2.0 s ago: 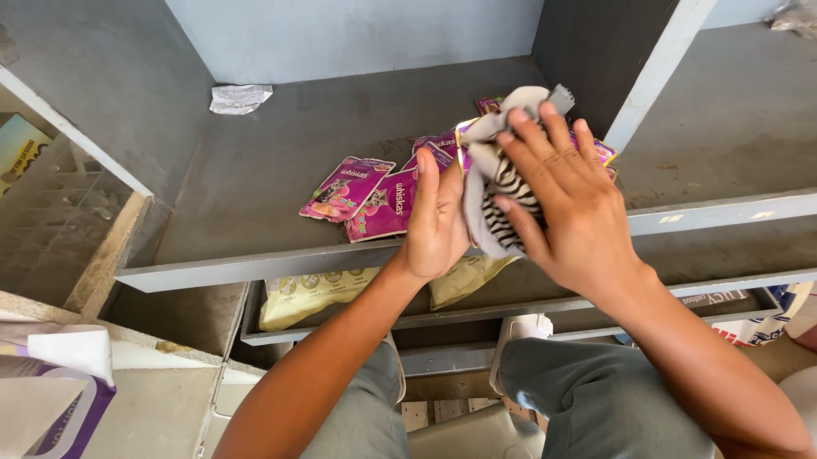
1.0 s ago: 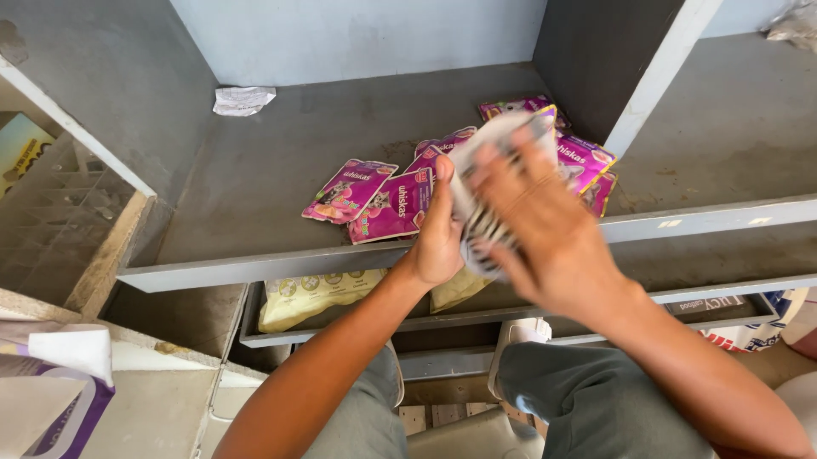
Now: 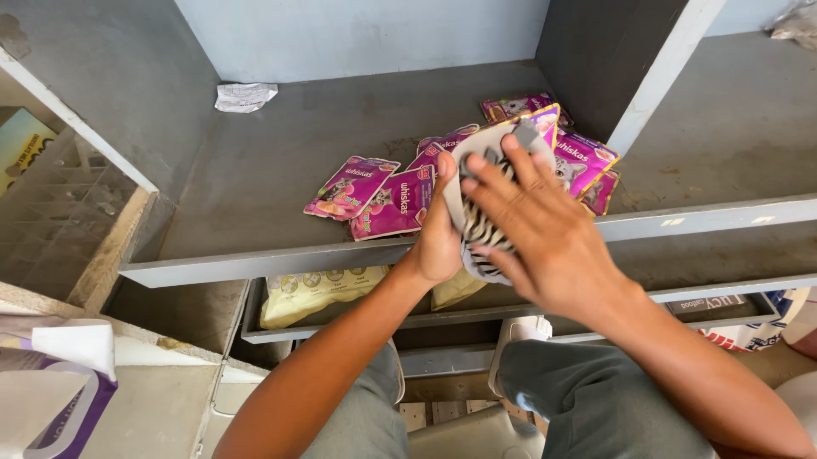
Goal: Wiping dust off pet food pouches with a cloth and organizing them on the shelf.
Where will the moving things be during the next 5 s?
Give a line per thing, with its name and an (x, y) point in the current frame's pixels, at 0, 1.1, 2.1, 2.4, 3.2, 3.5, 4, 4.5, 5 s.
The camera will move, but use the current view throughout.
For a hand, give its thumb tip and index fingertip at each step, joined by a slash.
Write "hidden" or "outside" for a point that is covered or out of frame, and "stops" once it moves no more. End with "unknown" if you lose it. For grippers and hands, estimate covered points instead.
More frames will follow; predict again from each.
grey zebra-striped cloth: (492, 204) (491, 201) (480, 216) (483, 220) (484, 221) (487, 218) (504, 190) (480, 218) (477, 229)
yellow-edged purple Whiskas pouch: (513, 163) (485, 141) (490, 137) (492, 141) (474, 142) (480, 141) (472, 143) (464, 138) (462, 141)
left hand: (436, 163)/(508, 146) (430, 146)/(484, 129) (403, 142)/(496, 133) (403, 142)/(497, 132) (435, 144)/(477, 136) (439, 144)/(489, 132) (432, 137)/(489, 125) (420, 133)/(488, 126) (408, 126)/(480, 109)
right hand: (484, 240)/(483, 174) (490, 227)/(486, 170) (491, 248)/(474, 193) (488, 251)/(471, 202) (480, 256)/(466, 203) (491, 245)/(480, 195) (498, 237)/(485, 183) (483, 258)/(462, 207) (481, 267)/(461, 216)

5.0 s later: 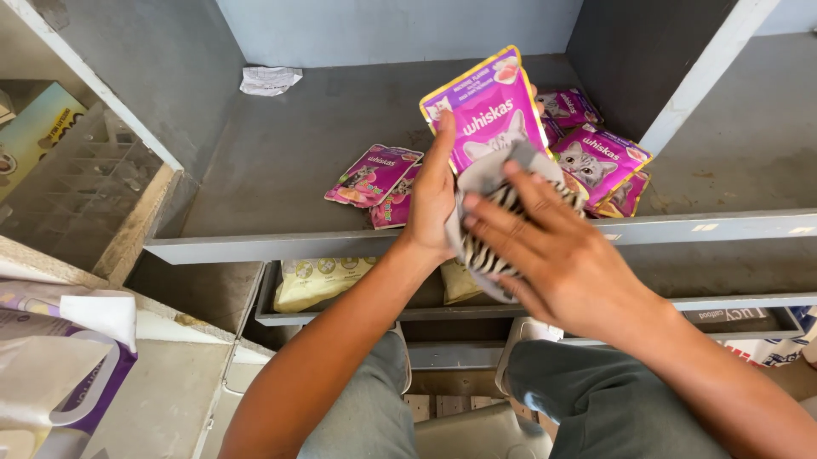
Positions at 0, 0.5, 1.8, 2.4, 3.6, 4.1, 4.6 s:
grey zebra-striped cloth: (502, 221) (522, 179) (500, 224) (541, 172) (541, 174) (505, 205) (520, 188)
yellow-edged purple Whiskas pouch: (492, 130) (475, 123) (475, 125) (513, 151) (505, 190) (492, 133) hidden
left hand: (438, 112)/(512, 97) (408, 105)/(496, 78) (401, 107)/(483, 71) (427, 130)/(525, 122) (450, 139)/(541, 131) (403, 121)/(504, 94) (449, 146)/(535, 139)
right hand: (503, 260)/(487, 207) (513, 238)/(504, 184) (504, 262)/(483, 205) (524, 219)/(518, 163) (527, 219)/(519, 159) (513, 238)/(496, 186) (520, 222)/(513, 162)

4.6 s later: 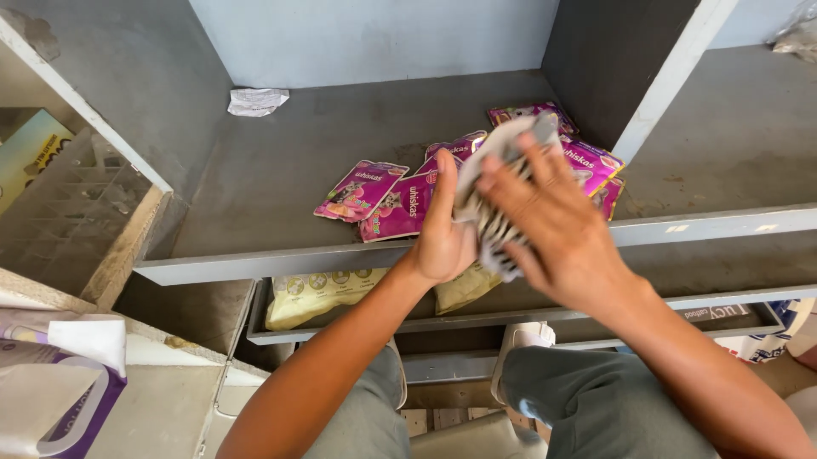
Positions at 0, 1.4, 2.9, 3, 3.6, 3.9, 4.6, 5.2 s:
grey zebra-striped cloth: (500, 198) (571, 186) (540, 182) (516, 198) (504, 214) (504, 211) (514, 190) (505, 209)
yellow-edged purple Whiskas pouch: hidden (502, 163) (499, 187) (501, 185) (524, 164) (533, 157) (524, 152) (518, 148)
left hand: (432, 160)/(514, 152) (468, 150)/(513, 139) (453, 169)/(522, 149) (453, 172)/(520, 153) (446, 176)/(504, 153) (442, 175)/(511, 158) (445, 174)/(517, 158) (437, 171)/(507, 148)
right hand: (503, 231)/(492, 174) (550, 184)/(554, 173) (516, 213)/(531, 148) (508, 228)/(519, 163) (495, 243)/(495, 181) (496, 248)/(494, 185) (505, 219)/(510, 159) (504, 231)/(503, 172)

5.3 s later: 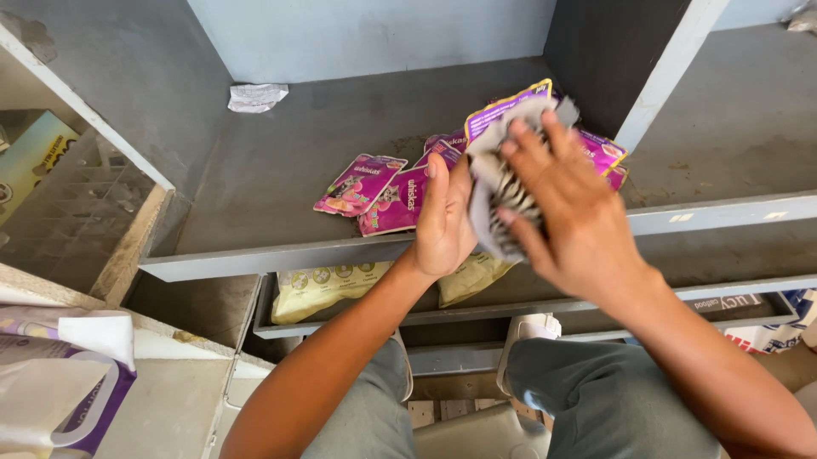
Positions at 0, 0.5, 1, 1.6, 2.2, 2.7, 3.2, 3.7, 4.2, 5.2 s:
grey zebra-striped cloth: (513, 185) (509, 199) (502, 199) (494, 210) (490, 211) (488, 219) (499, 196) (486, 201) (482, 224) (495, 198)
yellow-edged purple Whiskas pouch: (508, 130) (512, 136) (518, 137) (496, 137) (500, 138) (484, 138) (491, 132) (465, 126) (476, 139) (441, 130)
left hand: (426, 162)/(500, 136) (442, 160)/(510, 144) (446, 160)/(507, 137) (431, 146)/(505, 136) (425, 150)/(505, 141) (446, 147)/(487, 134) (449, 146)/(494, 131) (435, 139)/(487, 125) (434, 140)/(497, 125) (389, 124)/(459, 94)
right hand: (496, 223)/(500, 158) (501, 220)/(501, 161) (497, 234)/(488, 171) (488, 243)/(476, 183) (489, 239)/(478, 182) (484, 250)/(474, 195) (495, 233)/(487, 173) (487, 244)/(473, 187) (484, 254)/(468, 199) (499, 236)/(480, 180)

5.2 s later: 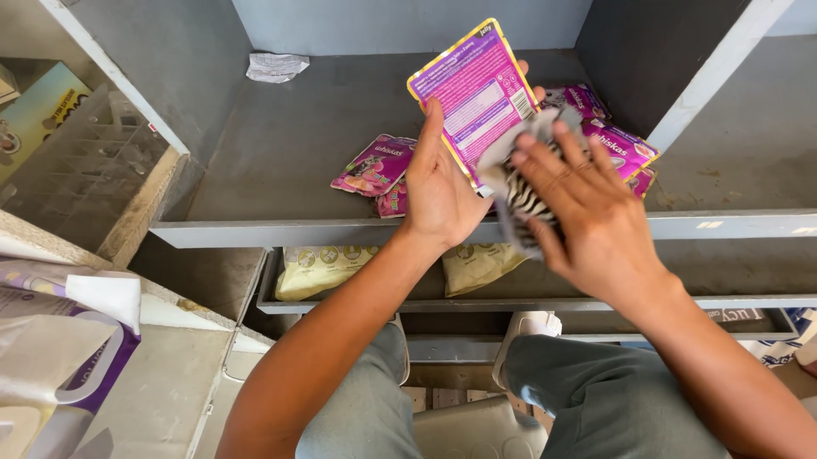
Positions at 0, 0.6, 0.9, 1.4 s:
yellow-edged purple Whiskas pouch: (480, 108) (526, 114) (557, 123) (539, 110)
left hand: (427, 98)/(502, 72) (448, 111)/(531, 109) (465, 121)/(555, 124) (450, 118)/(542, 116)
right hand: (527, 224)/(515, 164) (518, 239)/(502, 174) (516, 230)/(519, 161) (522, 211)/(532, 145)

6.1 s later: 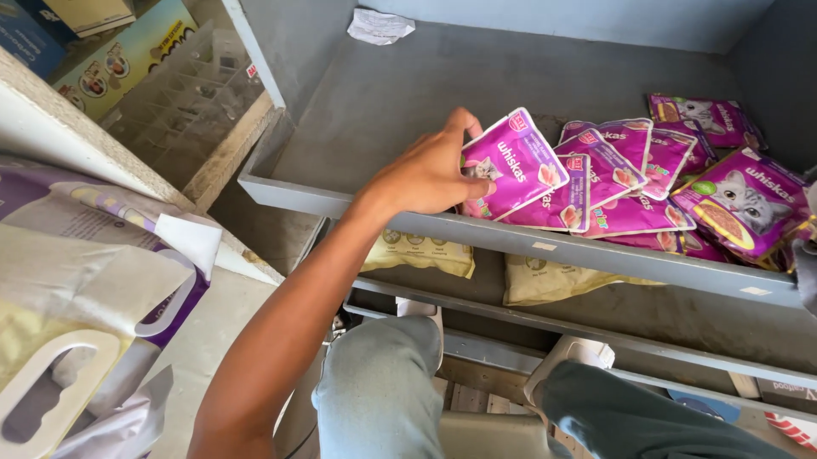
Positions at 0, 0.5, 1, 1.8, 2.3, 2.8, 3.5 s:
grey zebra-striped cloth: hidden outside (673, 213) (640, 241) (678, 216) (664, 230) (674, 219)
white-edged pink Whiskas junior pouch: (506, 167) (564, 129) (679, 161) (671, 184) (630, 177) hidden hidden
left hand: (487, 189)/(473, 145) (562, 133)/(570, 112) (622, 164)/(672, 172) (568, 185)/(657, 195) (566, 187)/(662, 164) (568, 195)/(663, 186) (566, 192)/(661, 177)

